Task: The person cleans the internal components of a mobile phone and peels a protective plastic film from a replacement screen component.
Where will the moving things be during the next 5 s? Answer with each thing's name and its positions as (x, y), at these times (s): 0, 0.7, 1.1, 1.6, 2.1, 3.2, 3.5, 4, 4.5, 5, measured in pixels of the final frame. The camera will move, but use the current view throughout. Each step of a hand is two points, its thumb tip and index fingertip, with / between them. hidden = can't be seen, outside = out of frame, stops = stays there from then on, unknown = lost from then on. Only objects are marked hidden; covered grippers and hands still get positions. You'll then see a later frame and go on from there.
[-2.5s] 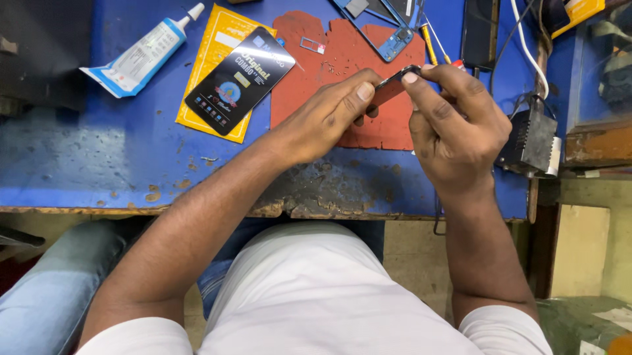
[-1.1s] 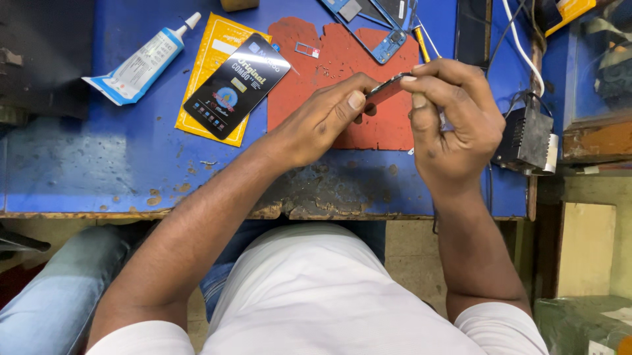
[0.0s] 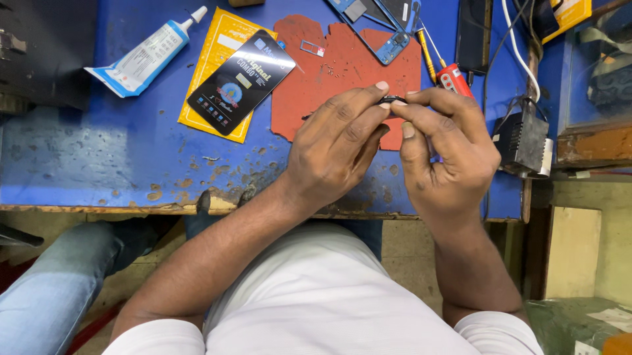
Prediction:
black phone with cracked screen: (390, 105) (394, 103) (399, 94) (398, 91) (395, 86) (382, 111) (381, 119) (378, 126) (384, 121) (380, 128)
clear plastic film: hidden hidden hidden hidden hidden (472, 133) (416, 140) (448, 148) (448, 155) (409, 149)
left hand: (384, 124)/(382, 101) (383, 122)/(383, 92) (375, 112)/(390, 84) (371, 105)/(388, 73) (373, 100)/(385, 64) (397, 122)/(366, 98) (399, 133)/(364, 116) (395, 139)/(361, 136) (401, 136)/(367, 129) (402, 145)/(371, 137)
right hand: (408, 120)/(402, 106) (414, 113)/(410, 97) (414, 99)/(411, 75) (414, 100)/(406, 71) (414, 94)/(404, 61) (465, 113)/(475, 89) (416, 134)/(434, 138) (470, 128)/(493, 138) (415, 151)/(460, 135) (406, 142)/(419, 144)

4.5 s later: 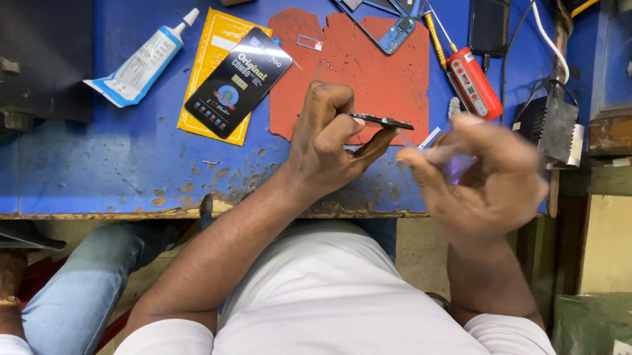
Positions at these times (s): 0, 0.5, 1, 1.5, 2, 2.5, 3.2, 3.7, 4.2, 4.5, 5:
black phone with cracked screen: (373, 120) (370, 127) (365, 129) (364, 129) (363, 129) (362, 128) (358, 124) (356, 120) (379, 117) stops
clear plastic film: (434, 158) (392, 153) (396, 163) (395, 162) (396, 172) (394, 170) (396, 167) hidden hidden hidden hidden
left hand: (393, 135)/(355, 130) (394, 144)/(359, 138) (391, 141)/(361, 136) (390, 141)/(360, 135) (387, 137)/(364, 135) (383, 140)/(359, 145) (385, 140)/(360, 142) (390, 136)/(370, 98) (383, 122)/(384, 101) (383, 124)/(386, 102) (379, 121)/(381, 97)
right hand: (401, 153)/(447, 137) (390, 145)/(400, 149) (383, 145)/(401, 146) (382, 146)/(399, 145) (384, 141)/(394, 137) (379, 138)/(394, 135) (373, 134)/(385, 131) (385, 122)/(400, 118) (393, 115)/(410, 108) (393, 115)/(408, 108) (394, 109)/(413, 102)

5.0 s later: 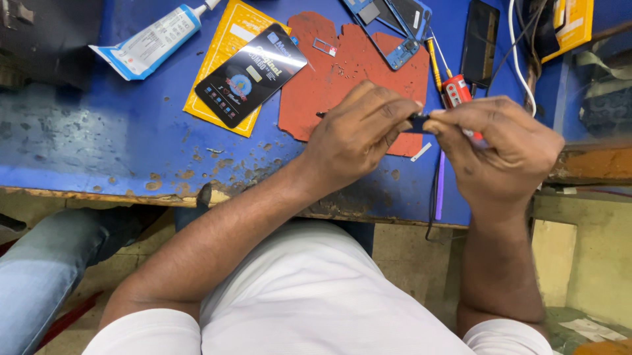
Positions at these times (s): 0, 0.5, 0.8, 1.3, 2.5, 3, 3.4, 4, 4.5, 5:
black phone with cracked screen: (413, 122) (379, 145) (336, 186) (301, 176) (298, 193) (300, 198) (303, 195) (313, 205) (309, 210) (304, 205)
clear plastic film: hidden (453, 178) (403, 207) (361, 224) (376, 224) (374, 235) (383, 236) (386, 239) (386, 233) (379, 234)
left hand: (406, 126)/(415, 102) (355, 139)/(357, 90) (208, 178)/(288, 133) (184, 166)/(279, 114) (170, 193)/(280, 155) (177, 212)/(282, 164) (179, 196)/(282, 158) (185, 217)/(283, 170) (175, 228)/(280, 185) (169, 213)/(282, 167)
right hand: (425, 114)/(446, 110) (448, 134)/(462, 122) (402, 165)/(408, 152) (370, 188)/(364, 188) (377, 209)/(377, 196) (370, 204)/(369, 202) (378, 200)/(376, 201) (400, 205)/(399, 206) (392, 207)/(394, 203) (376, 211)/(379, 210)

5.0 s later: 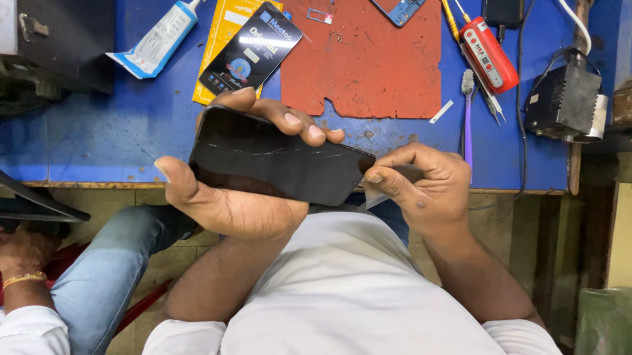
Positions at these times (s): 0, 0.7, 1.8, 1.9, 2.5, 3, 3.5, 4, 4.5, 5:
black phone with cracked screen: (279, 158) (279, 140) (286, 148) (286, 146) (281, 150) (286, 148) (284, 147) stops
clear plastic film: (377, 193) (374, 212) (370, 215) (372, 212) (371, 219) (374, 218) stops
left hand: (155, 168)/(250, 119) (170, 121)/(251, 70) (199, 115)/(273, 82) (198, 116)/(270, 83) (189, 127)/(267, 87) (198, 117)/(275, 84) (197, 118)/(271, 83) (196, 113)/(264, 81) stops
right hand: (371, 170)/(376, 170) (366, 178)/(361, 181) (361, 191)/(363, 196) (363, 186)/(363, 191) (362, 185)/(361, 192) (362, 192)/(365, 198) (359, 190)/(363, 197) (359, 180)/(360, 188) (356, 189)/(360, 197) (355, 183)/(358, 191)

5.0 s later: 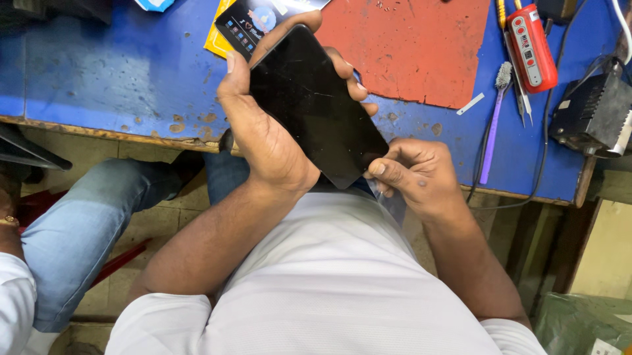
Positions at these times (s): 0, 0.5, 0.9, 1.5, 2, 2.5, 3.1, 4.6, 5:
black phone with cracked screen: (318, 107) (319, 109) (314, 105) (309, 112) (317, 119) (326, 126) (317, 127) (318, 135) (322, 143)
clear plastic film: (389, 199) (389, 202) (388, 185) (390, 175) (399, 173) (398, 177) (398, 175) (406, 175) (398, 177)
left hand: (227, 54)/(314, 30) (230, 50)/(321, 29) (215, 57)/(306, 31) (189, 91)/(278, 50) (188, 103)/(280, 60) (190, 115)/(278, 60) (180, 114)/(271, 66) (178, 130)/(274, 80) (183, 145)/(276, 92)
right hand: (377, 164)/(376, 173) (377, 174)/(376, 176) (394, 150)/(393, 152) (404, 140)/(400, 140) (405, 140)/(406, 139) (422, 137)/(417, 137) (404, 145)/(406, 138) (412, 143)/(415, 136) (423, 140)/(422, 135)

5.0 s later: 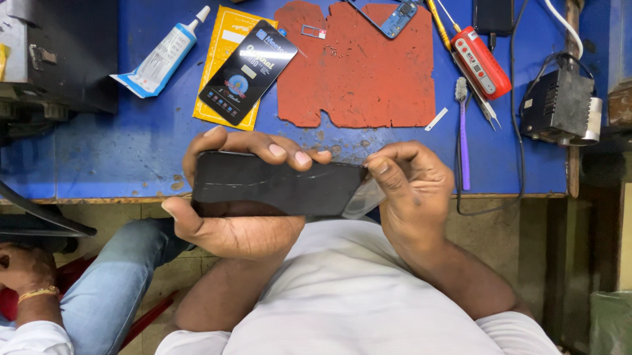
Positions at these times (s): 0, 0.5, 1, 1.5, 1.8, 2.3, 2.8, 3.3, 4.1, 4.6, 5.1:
black phone with cracked screen: (276, 185) (266, 169) (301, 116) (362, 82) (376, 64) (372, 53) (360, 40) (361, 67) (378, 82) stops
clear plastic film: (363, 199) (392, 175) (383, 167) (406, 97) (427, 35) (488, 81) (449, 102) (460, 117) (386, 114) (384, 115) (390, 92)
left hand: (161, 209)/(228, 154) (155, 180)/(217, 127) (197, 127)/(252, 70) (249, 51)/(269, 7) (395, 90)/(372, 9) (400, 76)/(360, 17) (394, 62)/(345, 10) (393, 90)/(339, 45) (394, 101)/(355, 72) (389, 102)/(361, 79) (398, 105)/(365, 74)
right hand: (378, 163)/(378, 158) (419, 128)/(414, 119) (379, 139)/(374, 123) (409, 75)/(415, 59) (386, 50)/(388, 14) (486, 44)/(534, 18) (450, 75)/(475, 57) (487, 95)/(498, 94) (375, 95)/(393, 94) (373, 96)/(389, 92) (376, 76)/(390, 67)

